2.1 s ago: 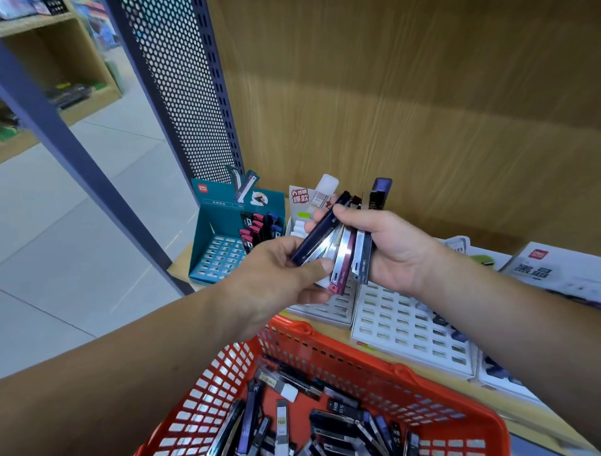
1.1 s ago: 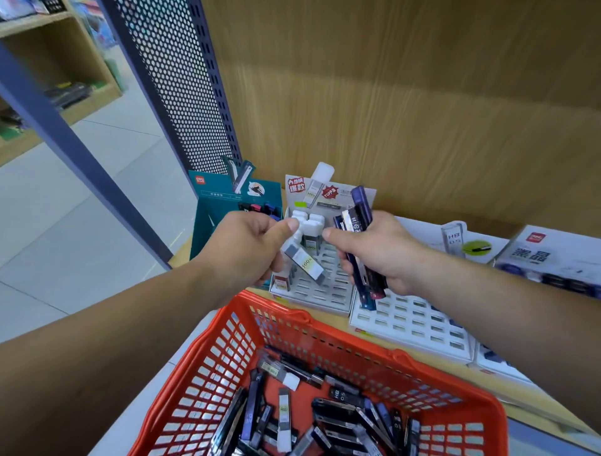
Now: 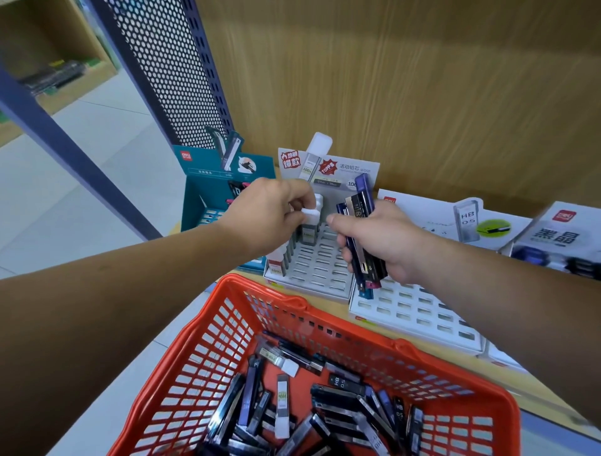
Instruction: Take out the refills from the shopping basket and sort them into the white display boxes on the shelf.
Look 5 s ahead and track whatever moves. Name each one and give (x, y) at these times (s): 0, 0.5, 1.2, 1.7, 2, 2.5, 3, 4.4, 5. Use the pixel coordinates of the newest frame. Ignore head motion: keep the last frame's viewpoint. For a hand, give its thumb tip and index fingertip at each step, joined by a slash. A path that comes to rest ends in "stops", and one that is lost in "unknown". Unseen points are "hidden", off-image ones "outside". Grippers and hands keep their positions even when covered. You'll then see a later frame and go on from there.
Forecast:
bunch of assorted refill cases: (362, 239) (362, 231) (330, 164) (290, 202) (267, 225) (302, 195) (314, 197) (304, 201) (299, 232)
dark refill case with blue cap: (355, 256) (349, 246) (288, 184) (199, 227) (207, 216) (237, 198) (256, 211) (260, 209) hidden
purple refill case: (365, 197) (370, 188) (364, 98) (281, 138) (257, 173) (318, 153) (327, 156) (309, 163) (283, 197)
left hand: (303, 214)/(308, 208) (299, 218)/(303, 213) (268, 232)/(278, 222) (170, 204)/(172, 224) (195, 201)/(201, 208) (229, 180)/(230, 177) (251, 200)/(258, 192) (250, 203)/(259, 192) (276, 170)/(271, 187)
right hand: (328, 219)/(336, 229) (329, 202)/(334, 220) (303, 106)/(300, 118) (230, 191)/(255, 191) (217, 208)/(235, 219) (271, 158)/(274, 177) (284, 162)/(293, 176) (268, 182)/(272, 188) (254, 234)/(259, 228)

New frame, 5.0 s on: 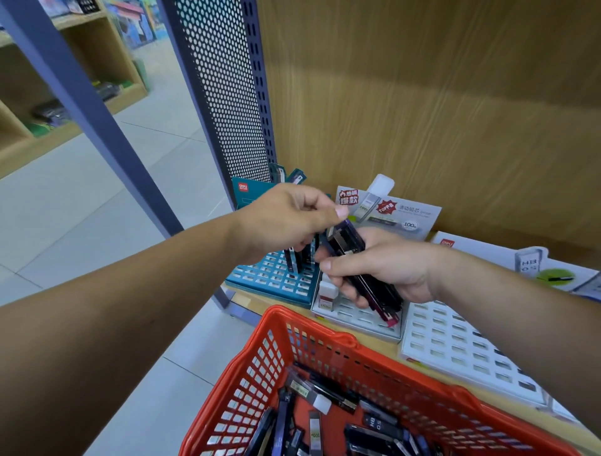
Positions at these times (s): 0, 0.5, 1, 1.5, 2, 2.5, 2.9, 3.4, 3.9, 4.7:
bunch of assorted refill cases: (364, 273) (378, 258) (371, 230) (373, 241) (370, 248) (372, 242) (363, 227) (374, 233) (348, 248) (343, 241)
purple refill case: (349, 237) (287, 226) (297, 256) (267, 217) (295, 238) (308, 245) (280, 239) (221, 219) (260, 236) (265, 246)
dark refill case with pink cap: hidden hidden (343, 198) (295, 244) (306, 253) (311, 259) hidden hidden hidden hidden
dark refill case with pink cap: hidden hidden hidden hidden (355, 237) (357, 231) (337, 205) (266, 241) (283, 252) (284, 263)
dark refill case with pink cap: hidden hidden hidden hidden hidden hidden (346, 231) hidden hidden (331, 237)
left hand: (345, 212)/(336, 226) (295, 193)/(298, 199) (340, 235)/(328, 244) (284, 220)/(283, 221) (302, 242)/(308, 239) (312, 247)/(316, 244) (305, 246)/(312, 250) (251, 219)/(251, 224) (272, 247)/(279, 239) (272, 244)/(281, 241)
right hand: (319, 273)/(321, 266) (347, 228)/(340, 236) (343, 197)/(325, 200) (327, 210)/(346, 225) (341, 230)/(336, 231) (348, 219)/(344, 227) (343, 196)/(320, 201) (337, 204)/(350, 225) (308, 211)/(315, 239) (316, 230)/(318, 230)

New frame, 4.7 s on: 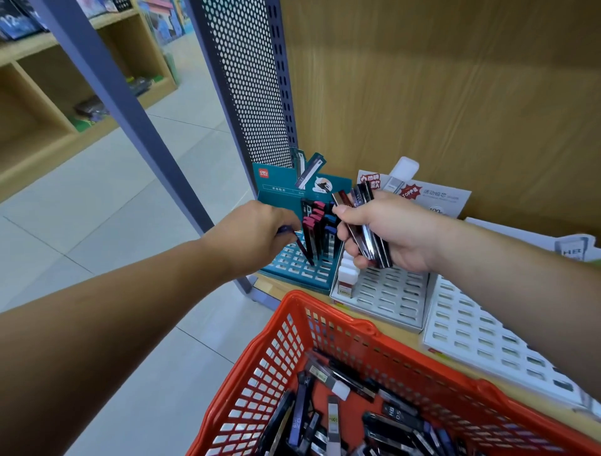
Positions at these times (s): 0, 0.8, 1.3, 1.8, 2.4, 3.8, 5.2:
bunch of assorted refill cases: (363, 227) (369, 223) (367, 224) (335, 213) (334, 212) (389, 195) (376, 219)
purple refill case: (285, 230) (304, 230) (301, 225) (293, 226) (295, 236) (253, 203) (305, 241)
dark refill case with pink cap: (350, 222) (357, 221) (355, 223) hidden hidden (313, 206) (312, 255)
left hand: (292, 229)/(301, 226) (311, 235)/(312, 236) (310, 234)/(308, 229) (301, 231)/(304, 230) (302, 242)/(306, 239) (291, 209)/(286, 214) (305, 249)/(309, 242)
right hand: (335, 215)/(338, 216) (338, 208)/(340, 210) (339, 214)/(340, 211) (319, 226)/(332, 221) (323, 227)/(329, 214) (351, 171)/(360, 185) (344, 189)/(334, 200)

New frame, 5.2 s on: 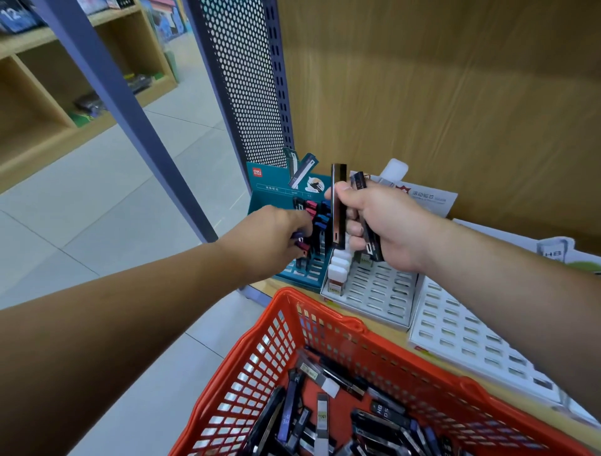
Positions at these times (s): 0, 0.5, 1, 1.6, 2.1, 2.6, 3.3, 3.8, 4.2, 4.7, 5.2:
purple refill case: (297, 239) (274, 218) (235, 196) (275, 205) (281, 207) (255, 202) (257, 236) (267, 232) (267, 212) (267, 212) (270, 208)
black refill case: (339, 206) (316, 194) (258, 213) (291, 219) (294, 226) (292, 233) hidden hidden hidden hidden hidden
black refill case with red side: hidden hidden hidden (326, 194) (322, 184) (285, 187) (286, 224) (285, 227) stops
left hand: (297, 247)/(301, 239) (301, 228)/(295, 233) (253, 195)/(258, 200) (286, 207)/(295, 201) (290, 214)/(297, 212) (261, 210)/(273, 202) (270, 206)/(277, 223) (278, 216)/(284, 223) (286, 218)/(286, 212) (286, 223)/(281, 217) (282, 218)/(284, 210)
right hand: (336, 188)/(325, 199) (322, 179)/(319, 198) (304, 187)/(310, 193) (319, 194)/(321, 184) (329, 175)/(318, 166) (299, 160)/(291, 166) (286, 206)/(287, 207) (279, 208)/(283, 211) (278, 206)/(283, 213) (293, 222)/(297, 222) (280, 218)/(290, 218)

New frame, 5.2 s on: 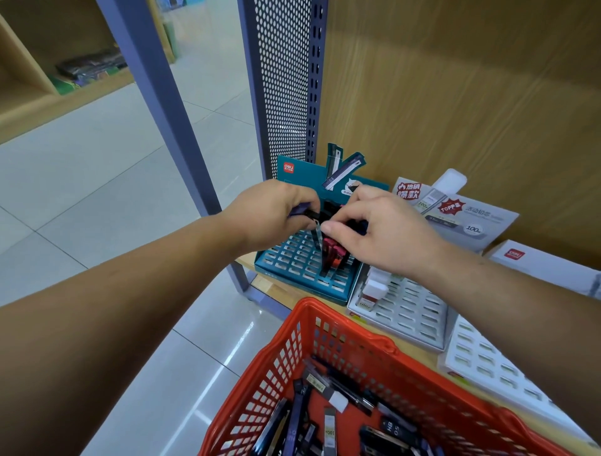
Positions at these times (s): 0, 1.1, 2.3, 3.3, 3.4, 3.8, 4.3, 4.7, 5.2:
purple refill case: (300, 210) hidden outside outside outside outside outside outside outside
left hand: (313, 222)/(315, 214) (319, 228)/(326, 225) (524, 300)/(552, 347) outside outside outside outside outside outside
right hand: (321, 224)/(324, 224) (318, 233)/(331, 227) (559, 424)/(573, 416) outside outside outside outside outside outside

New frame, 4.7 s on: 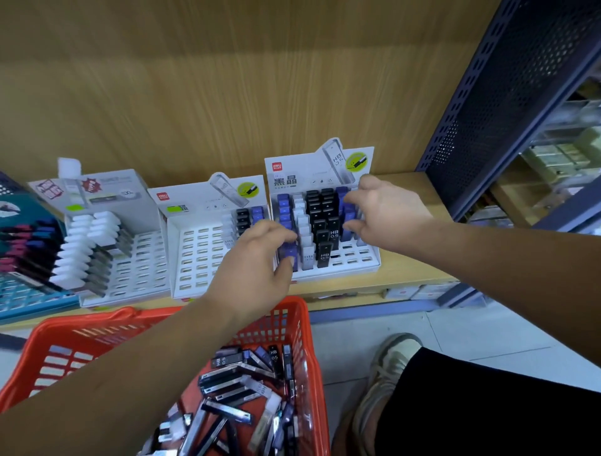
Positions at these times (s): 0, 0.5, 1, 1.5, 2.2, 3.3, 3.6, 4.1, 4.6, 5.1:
purple refill case: (348, 221) (337, 236) hidden hidden hidden hidden hidden hidden hidden hidden
handful of black refill cases: hidden hidden hidden hidden hidden (176, 390) (112, 412) (122, 433) (119, 442) (108, 432)
handful of black and purple refill cases: hidden hidden hidden hidden hidden (212, 367) (202, 368) (198, 387) (201, 381) (186, 374)
left hand: (289, 257)/(295, 235) (159, 415)/(168, 391) (161, 434)/(141, 413) (169, 450)/(133, 416) (168, 411)/(143, 418) (188, 401)/(177, 388) (135, 405)/(129, 399) (150, 431)/(144, 428) (143, 436)/(138, 431) (129, 411)/(132, 411)
right hand: (345, 219)/(348, 205) (209, 403)/(227, 379) (227, 377)/(275, 343) (223, 382)/(262, 350) (220, 357)/(239, 369) (212, 369)/(223, 370) (179, 394)/(230, 360) (191, 406)/(211, 378) (200, 397)/(206, 376) (168, 388)/(167, 381)

